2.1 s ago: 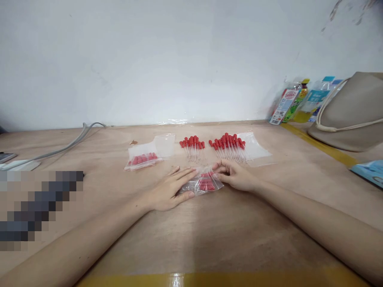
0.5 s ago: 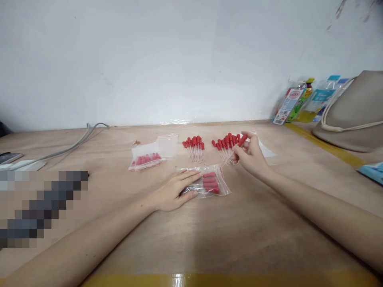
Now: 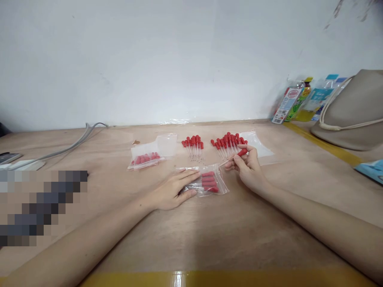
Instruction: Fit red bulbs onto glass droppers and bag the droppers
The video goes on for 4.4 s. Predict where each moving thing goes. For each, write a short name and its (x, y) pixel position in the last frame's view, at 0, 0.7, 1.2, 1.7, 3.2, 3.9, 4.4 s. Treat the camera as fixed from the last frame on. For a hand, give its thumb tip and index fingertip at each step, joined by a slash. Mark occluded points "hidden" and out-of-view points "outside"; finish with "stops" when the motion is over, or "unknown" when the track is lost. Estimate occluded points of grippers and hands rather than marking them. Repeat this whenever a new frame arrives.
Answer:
clear zip bag of droppers: (205, 181) (204, 181) (204, 181) (205, 181) (206, 179) (193, 184) (138, 151)
glass dropper with red bulb: (235, 158) (218, 167) (213, 173) (204, 174) (204, 170) (188, 175) hidden
left hand: (195, 193)/(202, 174) (195, 193)/(204, 175) (196, 192)/(205, 174) (195, 192)/(205, 174) (196, 193)/(205, 174) (193, 181)/(191, 174) (136, 140)/(138, 146)
right hand: (235, 154)/(239, 148) (226, 166)/(223, 163) (220, 175)/(215, 170) (214, 169)/(216, 167) (219, 167)/(223, 172) (209, 175)/(210, 172) (210, 178)/(210, 171)

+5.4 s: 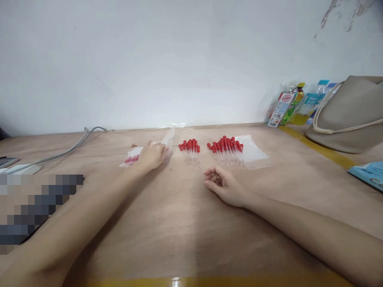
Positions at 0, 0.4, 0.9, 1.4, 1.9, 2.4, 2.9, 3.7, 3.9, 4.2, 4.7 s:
clear zip bag: (167, 142) (200, 185) (204, 190) (204, 188) (203, 187) (200, 182) (199, 183) (201, 183) (201, 183) (201, 183) hidden
glass dropper with red bulb: hidden (212, 151) (209, 153) (206, 154) (234, 156) (223, 167) (214, 182) (206, 186) (199, 188) (199, 188) (201, 193)
left hand: (168, 148)/(165, 154) (177, 198)/(190, 183) (186, 202)/(194, 183) unknown
right hand: (206, 183)/(205, 176) (220, 162)/(221, 160) (203, 153)/(204, 147) (203, 156)/(204, 150) (232, 156)/(239, 141) (225, 162)/(232, 157) (223, 184)/(228, 177) (215, 185)/(218, 183) (214, 180)/(214, 184) (212, 179)/(216, 181) (212, 160)/(215, 156)

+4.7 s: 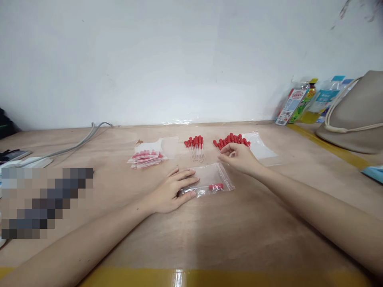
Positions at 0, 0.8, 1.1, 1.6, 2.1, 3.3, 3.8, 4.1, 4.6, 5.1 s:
glass dropper with red bulb: hidden hidden hidden (203, 149) (234, 148) (207, 184) stops
glass dropper with red bulb: hidden hidden hidden hidden hidden (216, 149) (216, 148) (223, 150) (237, 154) (228, 167)
right hand: (218, 157)/(221, 153) (210, 145)/(211, 141) (211, 150)/(211, 148) (199, 141)/(203, 140) (236, 139)/(239, 136) (224, 179)/(220, 182) (216, 149)/(215, 149) unknown

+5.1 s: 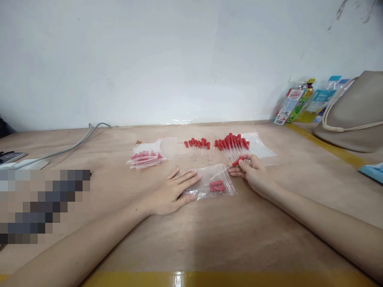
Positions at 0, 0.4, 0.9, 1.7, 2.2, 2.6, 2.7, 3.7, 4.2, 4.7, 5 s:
glass dropper with red bulb: (228, 167) (214, 179) (208, 182) stops
glass dropper with red bulb: (218, 150) (218, 150) (218, 150) (217, 146) (244, 154) (239, 163) (237, 162) (206, 179) stops
glass dropper with red bulb: (208, 151) (208, 151) (208, 151) (208, 151) (208, 151) (208, 151) (208, 151) (208, 151) (209, 150) (228, 145) (243, 159)
right hand: (235, 160)/(241, 158) (225, 176)/(224, 174) (227, 157)/(225, 157) (215, 145)/(215, 140) (245, 153)/(245, 150) (236, 160)/(247, 152) (235, 161)/(245, 152) (223, 169)/(221, 162) (206, 148)/(209, 143) (233, 141)/(233, 134) (245, 153)/(252, 147)

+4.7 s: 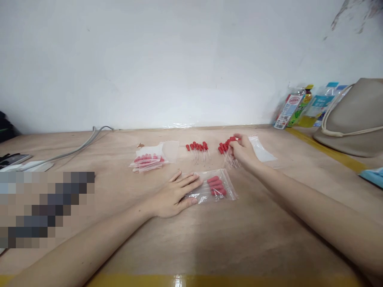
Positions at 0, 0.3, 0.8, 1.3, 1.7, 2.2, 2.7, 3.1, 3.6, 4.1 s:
clear zip bag: hidden hidden (212, 186) (211, 185) (211, 185) (212, 184) (214, 184) (224, 153) (180, 146) (174, 156)
clear zip bag: hidden hidden hidden hidden hidden (171, 150) (171, 150) (170, 151) (177, 163) (178, 173)
glass dropper with red bulb: (229, 149) (244, 162) (235, 169) (220, 175) (209, 179) (207, 179) (208, 177) hidden hidden hidden
right hand: (234, 145)/(234, 138) (246, 157)/(253, 151) (238, 162)/(246, 160) (226, 175)/(229, 172) (220, 174)/(220, 174) (219, 175)/(215, 177) (220, 175)/(221, 178) (236, 145)/(234, 145) (186, 145)/(186, 142) (193, 155)/(195, 154)

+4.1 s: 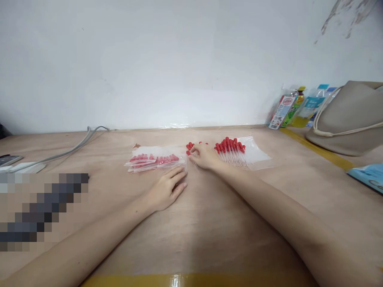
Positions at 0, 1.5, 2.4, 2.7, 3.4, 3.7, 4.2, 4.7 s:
clear zip bag: (174, 173) (193, 182) hidden hidden (195, 181) (195, 182) (200, 178) (200, 178)
glass dropper with red bulb: hidden (229, 163) (232, 165) (231, 165) (213, 180) (213, 182) (210, 182) (205, 185)
left hand: (186, 184)/(188, 173) (195, 200)/(201, 197) unknown
right hand: (189, 155)/(191, 154) (227, 161)/(225, 164) (230, 161)/(237, 155) (229, 162)/(236, 156) (220, 179)/(217, 177) (220, 185)/(217, 182) (217, 181)/(215, 179) (217, 179)/(215, 172)

